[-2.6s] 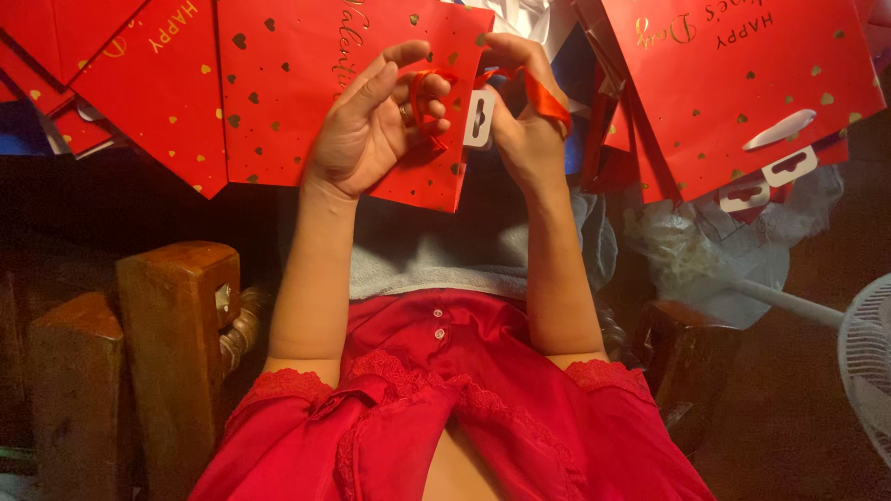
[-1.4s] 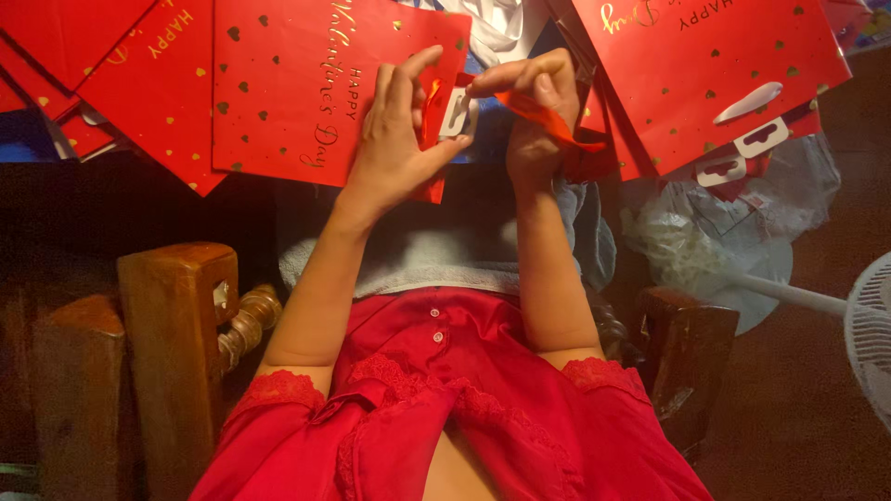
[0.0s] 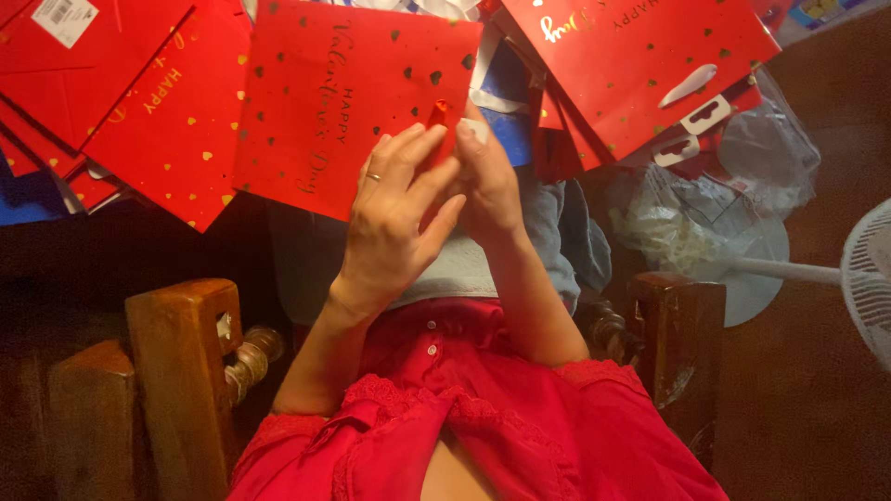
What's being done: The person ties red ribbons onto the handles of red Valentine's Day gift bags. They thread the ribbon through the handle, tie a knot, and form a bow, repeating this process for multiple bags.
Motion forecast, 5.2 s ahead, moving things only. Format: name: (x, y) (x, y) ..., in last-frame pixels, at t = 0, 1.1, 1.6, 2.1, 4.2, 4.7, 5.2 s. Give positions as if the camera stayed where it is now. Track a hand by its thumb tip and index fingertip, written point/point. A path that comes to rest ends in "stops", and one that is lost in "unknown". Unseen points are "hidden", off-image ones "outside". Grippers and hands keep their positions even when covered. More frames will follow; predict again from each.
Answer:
red Valentine's gift bag with gold hearts: (355, 111) (602, 40) (691, 18) stops
red Valentine's gift bag with gold hearts: (167, 111) (167, 111) (190, 112) (146, 136) (276, 68) stops
red satin ribbon: (439, 117) (667, 98) (708, 87) stops
bunch of red ribbons: hidden hidden outside outside hidden hidden (557, 92)
left hand: (455, 194)/(455, 155) (490, 182)/(494, 142) (307, 180)/(259, 132) (257, 136)/(247, 124) unknown
right hand: (468, 133)/(442, 93) (494, 151)/(504, 106) (406, 129)/(400, 94) (353, 194)/(317, 181) (588, 82)/outside (575, 86)/outside (586, 73)/(616, 3)

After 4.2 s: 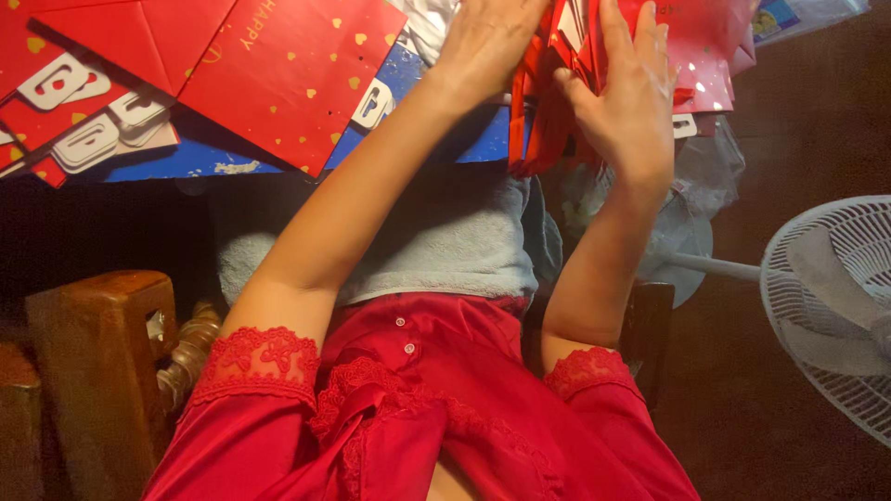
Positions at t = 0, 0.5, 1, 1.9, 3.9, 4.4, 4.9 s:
bunch of red ribbons: hidden hidden (529, 85) (525, 84) (454, 54) (469, 74) (517, 75)
red satin ribbon: hidden hidden hidden hidden outside (495, 2) (533, 30)
right hand: (558, 77)/outside (546, 81)/outside (557, 68)/outside (572, 53)/outside outside unknown

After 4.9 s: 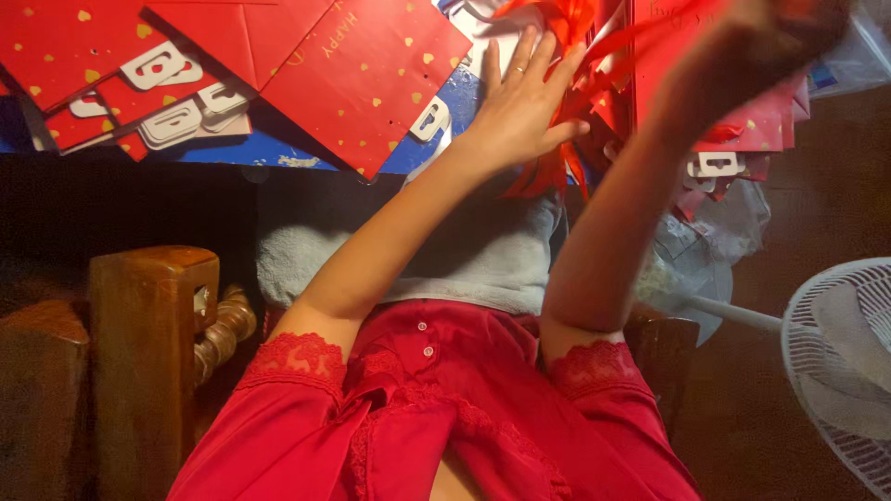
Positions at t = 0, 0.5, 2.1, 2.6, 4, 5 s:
red Valentine's gift bag with gold hearts: (317, 49) (317, 49) (317, 49) (357, 81) (345, 116) (347, 111)
bunch of red ribbons: (564, 104) (566, 92) (549, 118) stops
red satin ribbon: (591, 65) (622, 92) (634, 305) (460, 182) (417, 177) (383, 139)
left hand: (585, 122)/(576, 26) (592, 136)/(586, 54) (571, 61)/outside (404, 155)/(383, 113) (407, 162)/(409, 156) (374, 127)/(351, 87)

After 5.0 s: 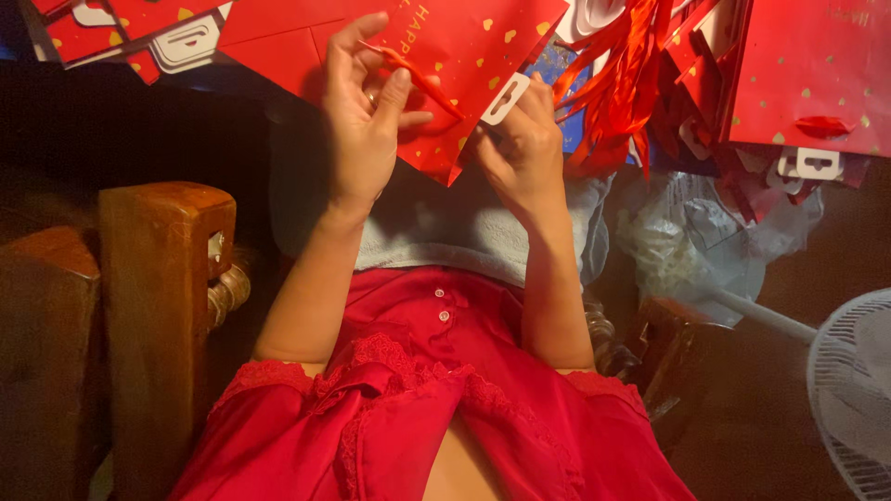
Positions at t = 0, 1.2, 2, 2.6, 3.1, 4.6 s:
red satin ribbon: (425, 86) (387, 71) (389, 98) (352, 120) (422, 142) (431, 135)
left hand: (416, 71)/(394, 18) (407, 83)/(412, 69) (343, 77)/(357, 67) (174, 77)/(203, 68) (418, 78)/(411, 51) (475, 60)/(463, 44)
right hand: (479, 130)/(472, 99) (478, 136)/(473, 104) (475, 125)/(477, 105) (486, 123)/(489, 110) (478, 127)/(517, 54) (487, 88)/(503, 63)

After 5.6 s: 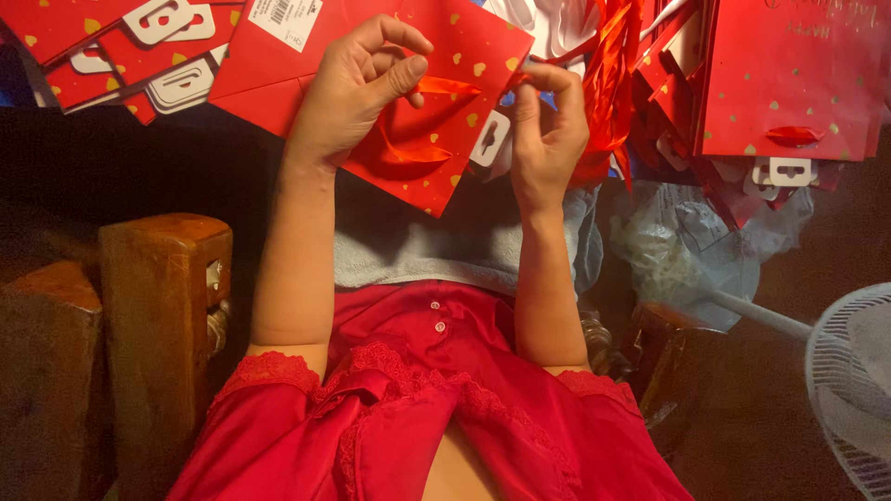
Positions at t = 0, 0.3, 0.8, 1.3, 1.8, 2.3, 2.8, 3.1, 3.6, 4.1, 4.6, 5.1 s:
red Valentine's gift bag with gold hearts: (365, 81) (366, 83) (369, 85) (368, 85) (370, 85) (372, 84) (373, 79) (371, 77) (369, 74) (368, 73) (386, 66) (407, 63)
red satin ribbon: (397, 132) (395, 129) (429, 139) (430, 133) (414, 119) (432, 127) (451, 116) (442, 113) (416, 102) (490, 90) (531, 94) (489, 100)
left hand: (423, 63)/(425, 52) (414, 47)/(424, 48) (425, 45)/(434, 51) (448, 86)/(445, 65) (423, 40)/(440, 53) (429, 49)/(442, 62) (449, 104)/(456, 88) (442, 94)/(453, 70) (424, 65)/(426, 18) (468, 125)/(454, 47) (473, 146)/(456, 88) (457, 161)/(446, 150)
right hand: (521, 89)/(525, 76) (495, 104)/(516, 80) (522, 90)/(535, 74) (522, 99)/(536, 74) (475, 107)/(481, 83) (510, 114)/(498, 89) (495, 90)/(507, 85) (500, 91)/(513, 92) (490, 101)/(499, 71) (557, 78)/(550, 74) (613, 113)/(604, 110) (435, 166)/(443, 151)

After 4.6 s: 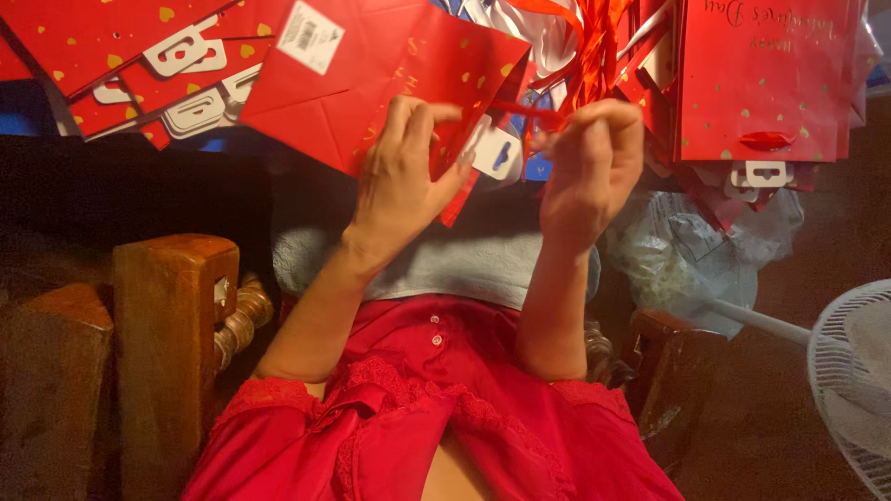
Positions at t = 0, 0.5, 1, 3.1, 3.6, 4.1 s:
red Valentine's gift bag with gold hearts: (383, 90) (401, 86) (391, 96) (346, 75) stops
red satin ribbon: (518, 111) (479, 119) (474, 124) (458, 110) stops
left hand: (466, 162)/(448, 108) (451, 174)/(440, 163) (430, 165)/(420, 152) (418, 124)/(416, 106) (415, 123)/(414, 106) (408, 119)/(407, 97)
right hand: (596, 126)/(587, 124) (431, 181)/(438, 167) (521, 172)/(571, 117) unknown

